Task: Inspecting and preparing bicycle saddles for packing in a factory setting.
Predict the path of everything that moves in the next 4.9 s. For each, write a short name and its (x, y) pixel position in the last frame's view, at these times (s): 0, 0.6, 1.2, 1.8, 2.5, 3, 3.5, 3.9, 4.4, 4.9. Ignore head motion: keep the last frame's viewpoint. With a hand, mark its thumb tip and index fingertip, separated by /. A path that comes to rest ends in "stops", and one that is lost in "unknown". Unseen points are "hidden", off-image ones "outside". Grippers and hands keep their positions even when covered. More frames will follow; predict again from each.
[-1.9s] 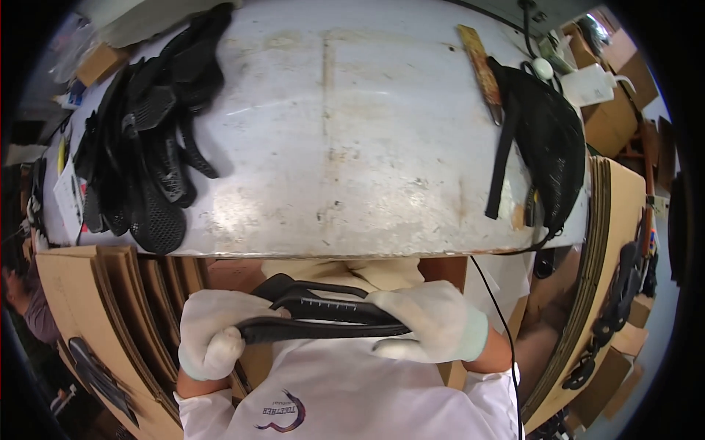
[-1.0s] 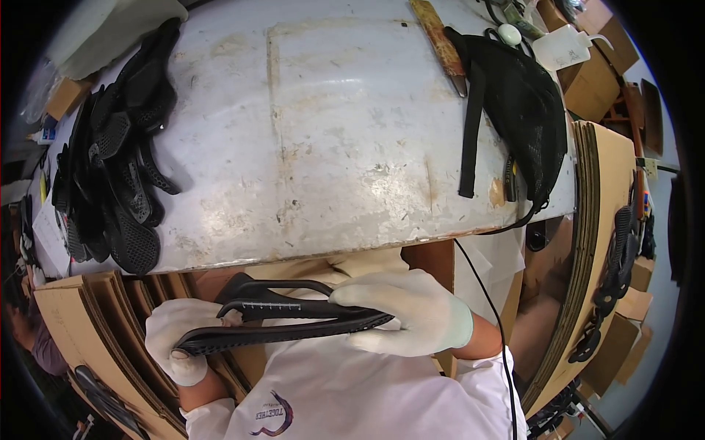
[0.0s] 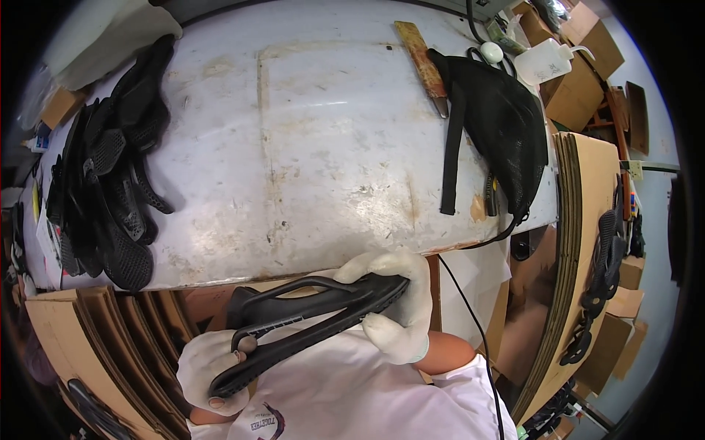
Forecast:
black bicycle saddle with lattice pad and rails: (305, 319) (290, 323) (275, 342) (294, 321) (306, 263) (323, 265) (333, 272) stops
left hand: (221, 390)/(234, 355) (192, 380)/(220, 344) (245, 402)/(247, 356) (281, 379)/(254, 332) (301, 299)/(258, 288) (297, 302)/(250, 285) (305, 321)/(258, 305) (302, 319)/(254, 298) (309, 326)/(263, 313) (306, 329)/(256, 312)
right hand: (357, 315)/(372, 260) (354, 316)/(354, 292) (329, 360)/(340, 324) (346, 343)/(372, 303) (335, 304)/(377, 257) (336, 298)/(459, 197) (350, 294)/(444, 206) (346, 300)/(445, 202) (345, 301)/(462, 204) (352, 300)/(451, 204)

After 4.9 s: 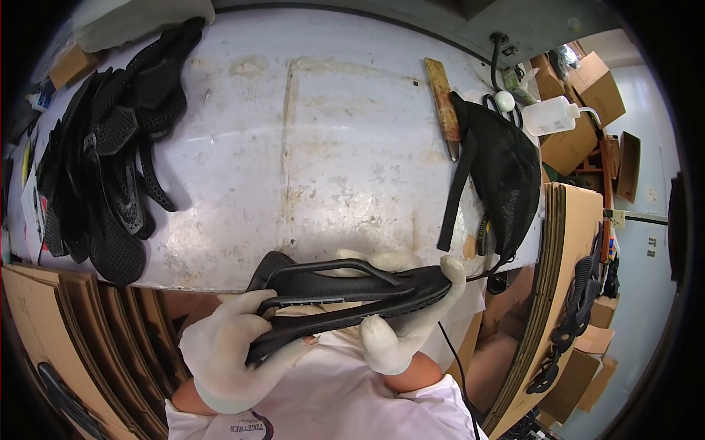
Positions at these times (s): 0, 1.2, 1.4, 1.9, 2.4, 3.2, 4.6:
black bicycle saddle with lattice pad and rails: (342, 295) (343, 299) (340, 294) (335, 296) (338, 301) (315, 304) (283, 307)
left hand: (306, 347)/(263, 327) (311, 345)/(266, 333) (313, 341)/(268, 332) (304, 343)/(259, 324) (304, 344)/(263, 332) (314, 341)/(282, 320) (258, 346)/(253, 328)
right hand: (360, 324)/(455, 246) (331, 331)/(463, 256) (338, 323)/(459, 257) (326, 330)/(465, 250) (332, 334)/(425, 276) (331, 338)/(376, 301) (305, 344)/(352, 309)

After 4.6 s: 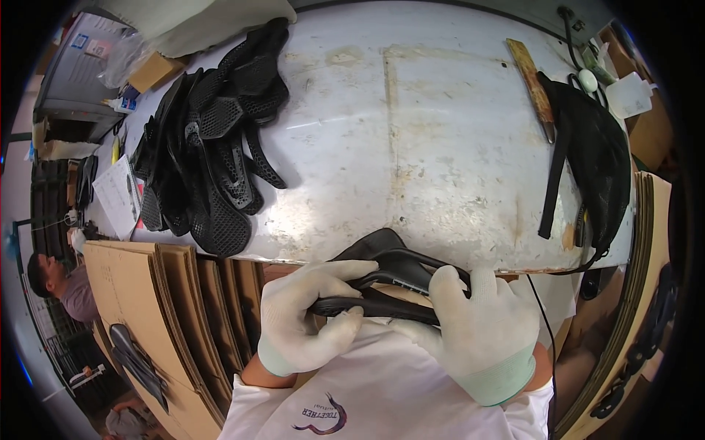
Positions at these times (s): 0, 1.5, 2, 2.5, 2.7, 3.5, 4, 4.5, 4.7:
black bicycle saddle with lattice pad and rails: (386, 280) (396, 274) (439, 244) (398, 222) (392, 219) (391, 206) (393, 210) (405, 309) (402, 324)
left hand: (355, 317)/(353, 299) (399, 309)/(370, 274) (416, 336)/(428, 230) (407, 316)/(367, 203) (394, 309)/(368, 196) (425, 289)/(365, 190) (409, 260)/(380, 195) (369, 348)/(400, 292) (367, 356)/(395, 321)
right hand: (401, 321)/(452, 288) (401, 313)/(463, 283) (469, 273)/(423, 249) (431, 292)/(400, 258) (427, 301)/(399, 253) (427, 317)/(405, 283) (421, 324)/(395, 257) (450, 333)/(465, 266) (434, 352)/(436, 316)

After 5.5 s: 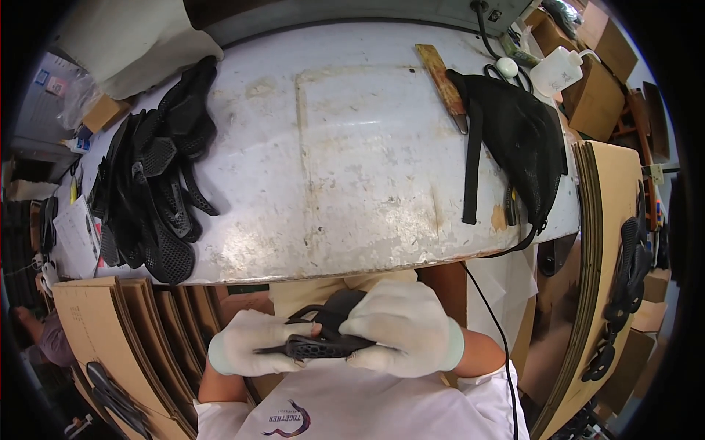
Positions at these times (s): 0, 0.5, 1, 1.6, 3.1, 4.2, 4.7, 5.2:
black bicycle saddle with lattice pad and rails: (328, 328) (328, 283) (334, 279) (337, 278) (342, 280) (267, 237) (296, 268) (323, 295)
left hand: (303, 369)/(314, 328) (336, 342)/(337, 289) (344, 333)/(352, 279) (348, 336)/(352, 284) (348, 334)/(352, 284) (274, 304)/(272, 253) (288, 266)/(281, 254) (298, 282)/(290, 241)
right hand: (344, 369)/(346, 330) (346, 331)/(347, 288) (352, 313)/(365, 283) (377, 307)/(372, 291) (359, 329)/(370, 294) (342, 208)/(337, 191) (313, 243)/(317, 219) (306, 240)/(323, 222)

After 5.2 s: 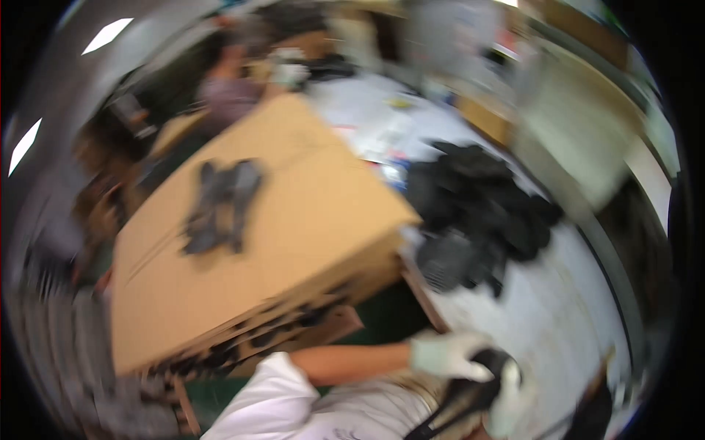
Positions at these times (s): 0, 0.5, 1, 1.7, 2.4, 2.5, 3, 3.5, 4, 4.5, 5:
black bicycle saddle with lattice pad and rails: (468, 394) (479, 409) (478, 406) (472, 413) (479, 415) (479, 414) (494, 420) (533, 399) (574, 381) hidden hidden
left hand: (485, 378)/(497, 355) (459, 399)/(473, 384) (461, 401)/(465, 388) (470, 419)/(485, 397) (486, 407)/(479, 400) (486, 403)/(477, 399) (476, 411)/(479, 405) (472, 426)/(493, 405) (525, 306)/(534, 302) (541, 408)/(555, 407) outside
right hand: (506, 366)/(511, 366) (494, 394)/(489, 394) (476, 411)/(491, 393) (468, 421)/(483, 406) (494, 409)/(478, 416) (498, 415)/(478, 415) (523, 437)/(484, 411) (535, 414)/(520, 404) (530, 437)/(510, 434) unknown

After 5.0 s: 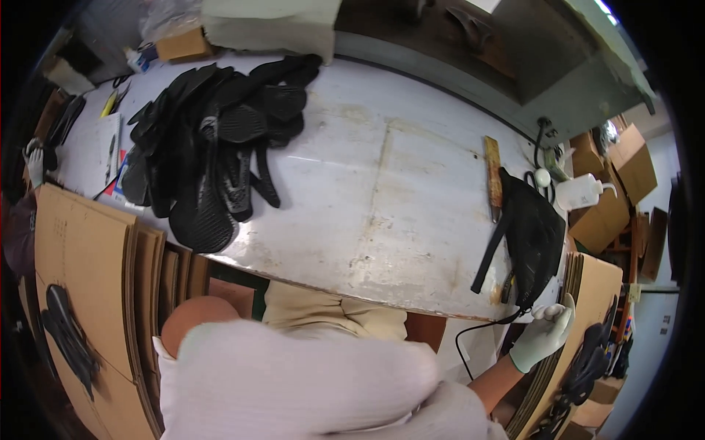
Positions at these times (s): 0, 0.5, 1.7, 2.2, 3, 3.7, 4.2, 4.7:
black lattice saddle pad: hidden hidden (385, 222) (474, 220) (529, 220) (482, 14) stops
black lattice saddle pad: (470, 30) (470, 30) (470, 30) (470, 30) (445, 72) (366, 190) stops
glossy black saddle shell: (416, 9) (416, 9) (416, 9) (416, 9) (416, 9) (416, 9) (411, 5) (389, 7)
left hand: outside (305, 335)/(319, 320) (379, 279)/(384, 250) (449, 93)/(443, 82) (435, 125)/(426, 70) (320, 261)/(298, 221) (316, 253)/(299, 216) (272, 293)/(255, 263)
right hand: (566, 309)/(563, 291) (521, 277)/(509, 258) (411, 249)/(384, 242) (463, 277)/(453, 270) (533, 270)/(514, 262) (482, 67)/(465, 62) (416, 29)/(407, 25) (377, 25)/(394, 37)

